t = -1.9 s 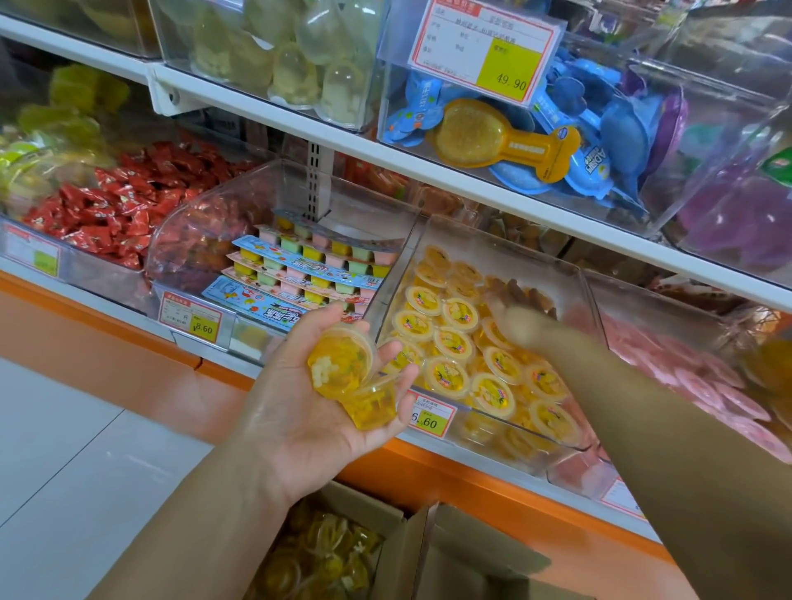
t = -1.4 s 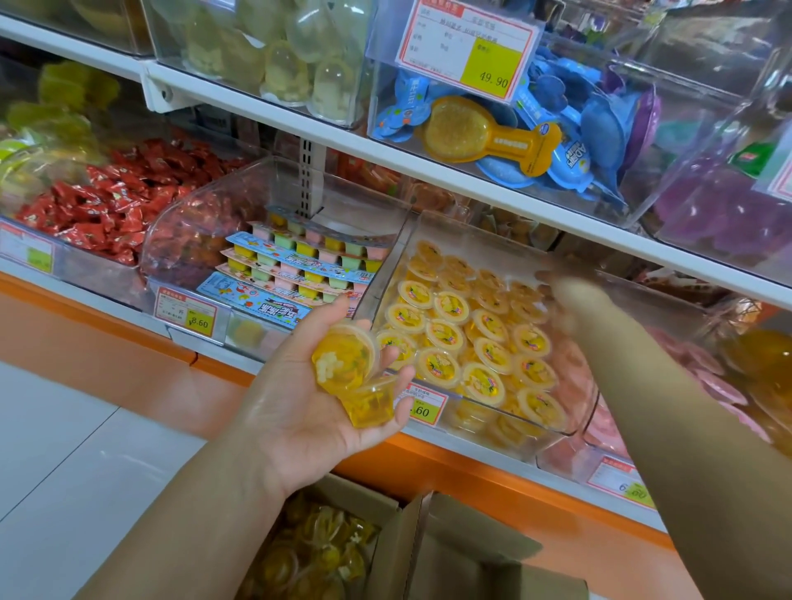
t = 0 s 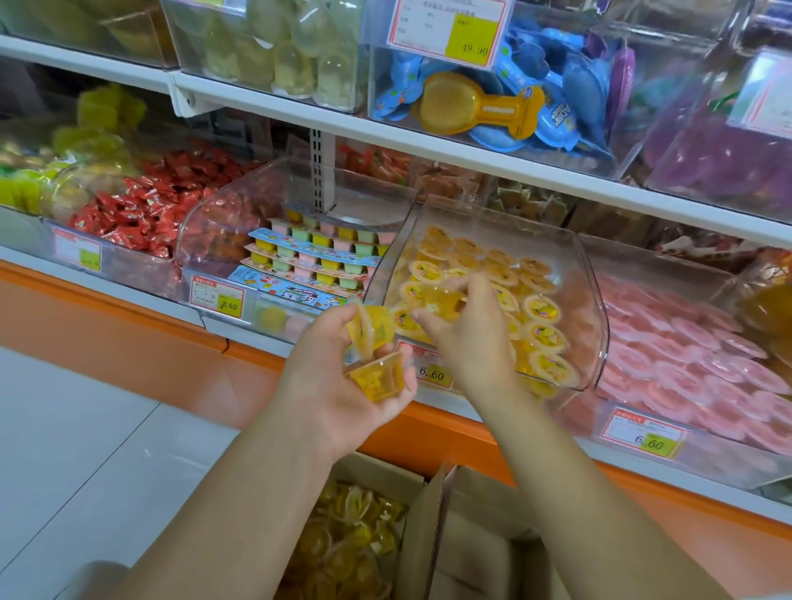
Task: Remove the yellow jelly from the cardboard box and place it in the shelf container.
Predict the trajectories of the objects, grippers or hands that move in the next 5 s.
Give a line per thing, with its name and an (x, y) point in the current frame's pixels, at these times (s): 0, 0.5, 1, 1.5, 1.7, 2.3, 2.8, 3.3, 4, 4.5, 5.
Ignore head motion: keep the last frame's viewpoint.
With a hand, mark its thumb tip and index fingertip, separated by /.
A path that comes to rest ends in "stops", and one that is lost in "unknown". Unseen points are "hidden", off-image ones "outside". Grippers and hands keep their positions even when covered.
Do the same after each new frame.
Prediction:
yellow jelly cup: (370, 329) (350, 309) (384, 320) (456, 315) stops
yellow jelly cup: (379, 376) (347, 358) (366, 373) (362, 368) (368, 372) (518, 307) (503, 332) (507, 343) stops
yellow jelly cup: (439, 303) (440, 327) hidden hidden hidden hidden hidden hidden hidden hidden hidden
handful of yellow jelly cups: hidden hidden hidden hidden hidden hidden hidden hidden hidden (330, 547) (336, 562)
left hand: (367, 305)/(392, 322) (354, 295)/(355, 300) (389, 321)/(383, 311) (372, 353)/(375, 320) (378, 360)/(381, 323) (408, 309)/(415, 284) (396, 327)/(403, 313) (303, 458)/(315, 454) (296, 543)/(322, 555) outside/(313, 599) unknown
right hand: (410, 309)/(444, 290) (419, 329)/(414, 312) (409, 310)/(401, 316) (466, 313)/(470, 312) (466, 308)/(473, 308) (532, 306)/(528, 315) (520, 326)/(518, 335) (482, 418)/(463, 449) (338, 491)/(344, 477) (318, 495)/(338, 479) (324, 519)/(338, 526)

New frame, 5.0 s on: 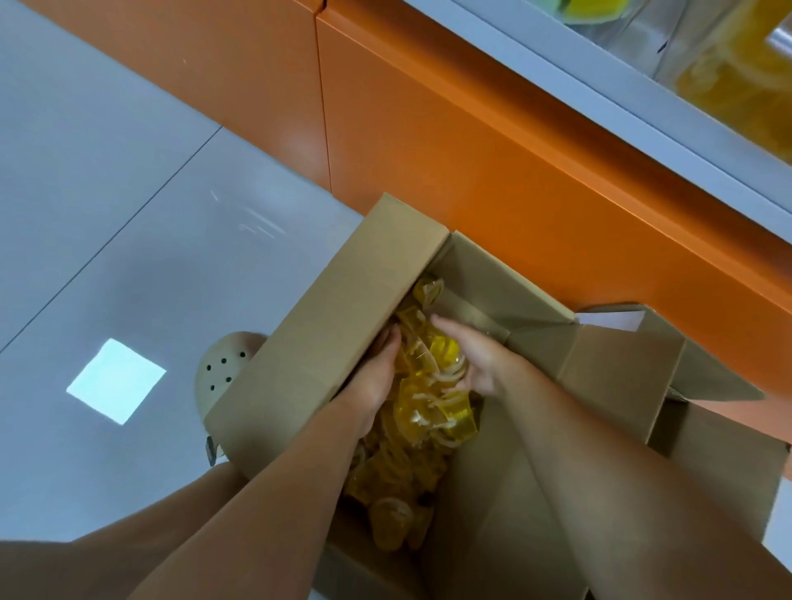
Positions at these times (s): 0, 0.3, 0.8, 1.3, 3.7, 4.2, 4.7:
handful of yellow jelly cups: (427, 359) (439, 363) (527, 394) outside hidden hidden hidden
right hand: (423, 315)/(429, 324) (437, 331)/(431, 334) (550, 353)/(523, 327) unknown

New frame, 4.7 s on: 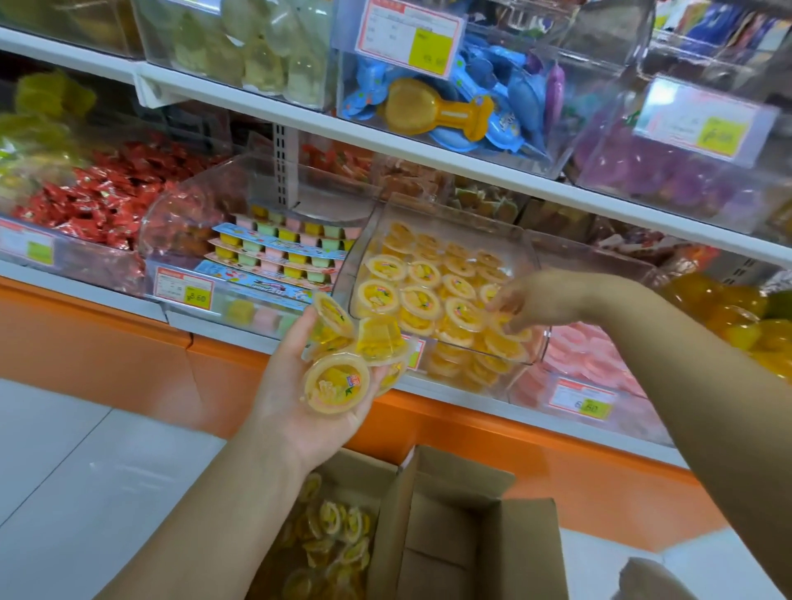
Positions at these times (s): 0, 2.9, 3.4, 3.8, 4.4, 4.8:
handful of yellow jelly cups: (351, 356) (358, 368) (367, 372) stops
yellow jelly cup: (391, 372) (397, 376) (403, 376) (436, 347) (506, 300) (508, 303)
yellow jelly cup: (337, 384) (345, 381) (357, 379) (368, 381) stops
left hand: (315, 291)/(355, 315) (360, 309)/(378, 316) (373, 317)/(386, 325) (393, 328)/(402, 333) (386, 324)/(386, 328) (389, 324)/(387, 328)
right hand: (506, 329)/(488, 307) (466, 286)/(469, 288) (436, 301)/(425, 298) (449, 327)/(443, 324) (508, 282)/(499, 289) (509, 277)/(492, 281)

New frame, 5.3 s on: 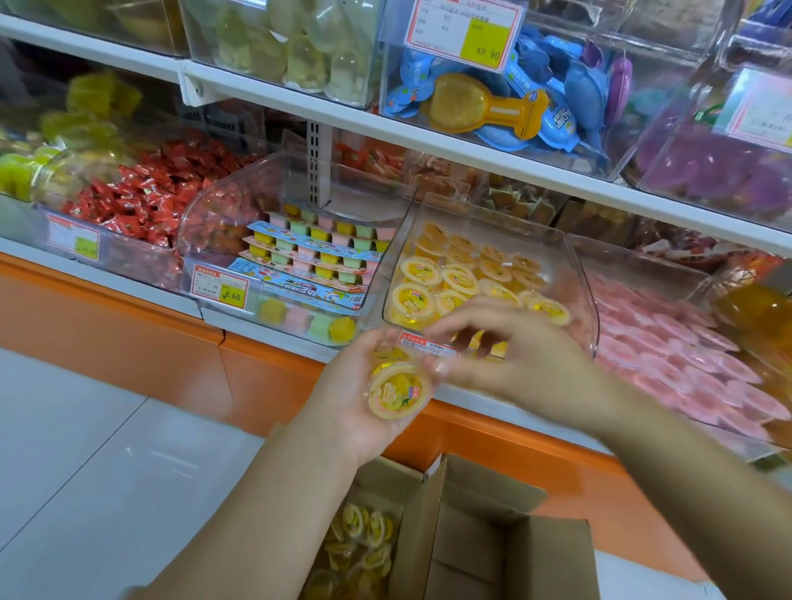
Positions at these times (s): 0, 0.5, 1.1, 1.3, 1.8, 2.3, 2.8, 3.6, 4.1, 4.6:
handful of yellow jelly cups: (396, 381) (355, 347) (362, 338) (381, 327) (473, 256) (462, 262) (466, 269) stops
yellow jelly cup: (398, 391) (450, 220) (428, 255) stops
left hand: (408, 329)/(422, 336) (360, 321)/(380, 334) (370, 332)/(375, 322) (381, 326)/(390, 309) (365, 317)/(374, 309) (369, 331)/(376, 326) (334, 453)/(341, 456) (303, 573)/(301, 578) (311, 576)/(301, 570) (301, 566)/(307, 577)
right hand: (424, 368)/(418, 344) (461, 207)/(468, 228) (447, 228)/(446, 234) (398, 284)/(402, 299) (487, 251)/(491, 255) (476, 262)/(480, 278) (446, 420)/(431, 415) (345, 575)/(370, 570) (332, 554)/(339, 574) (331, 556)/(318, 560)

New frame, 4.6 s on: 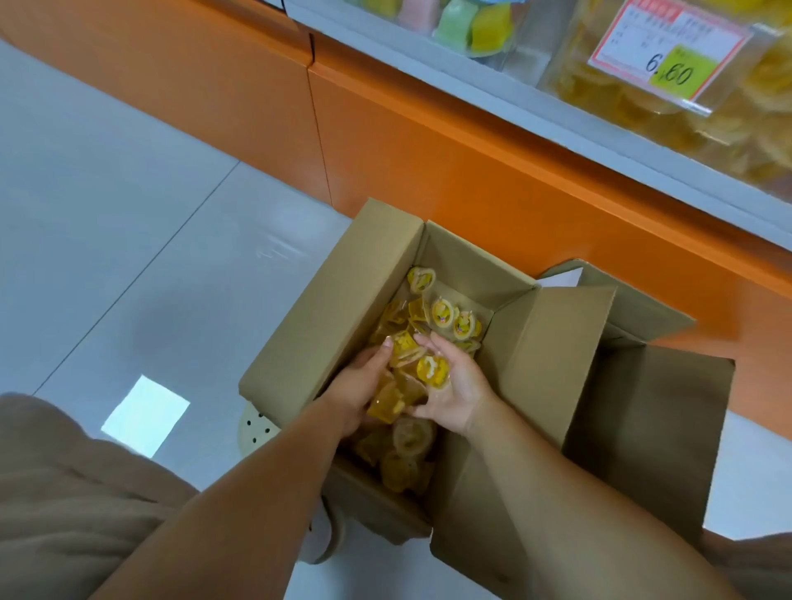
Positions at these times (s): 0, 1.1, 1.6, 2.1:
handful of yellow jelly cups: (406, 374) (668, 172) (732, 129) (696, 100)
yellow jelly cup: hidden (638, 86) (650, 56) (565, 49)
left hand: (395, 334)/(398, 346) (694, 6)/(672, 132) outside/(699, 95) outside/(692, 17)
right hand: (426, 332)/(411, 335) outside/(753, 1) outside outside

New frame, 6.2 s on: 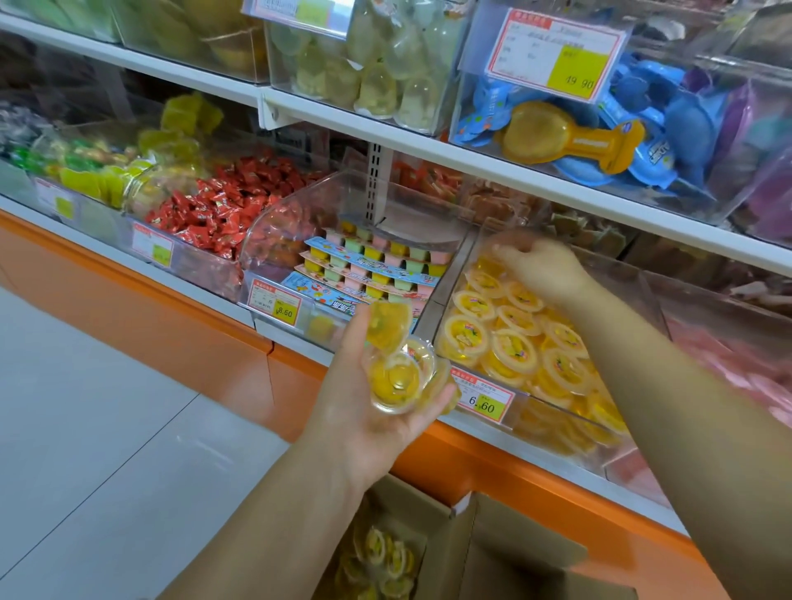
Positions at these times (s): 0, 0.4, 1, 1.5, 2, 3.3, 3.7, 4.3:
handful of yellow jelly cups: (402, 369) (437, 386) (417, 374) (417, 377) (429, 378) (434, 366) (442, 364) (458, 360)
yellow jelly cup: (387, 325) (423, 329) (541, 273) hidden hidden hidden hidden hidden
left hand: (386, 293)/(414, 320) (405, 305)/(460, 350) (404, 306)/(431, 327) (407, 309)/(432, 329) (419, 319)/(445, 332) (437, 333)/(449, 336) unknown
right hand: (485, 258)/(474, 247) (450, 317)/(437, 303) (524, 269)/(534, 273) (482, 272)/(480, 251) (524, 249)/(509, 252) (565, 278)/(573, 281) (557, 296)/(566, 291) (521, 297)/(516, 297)

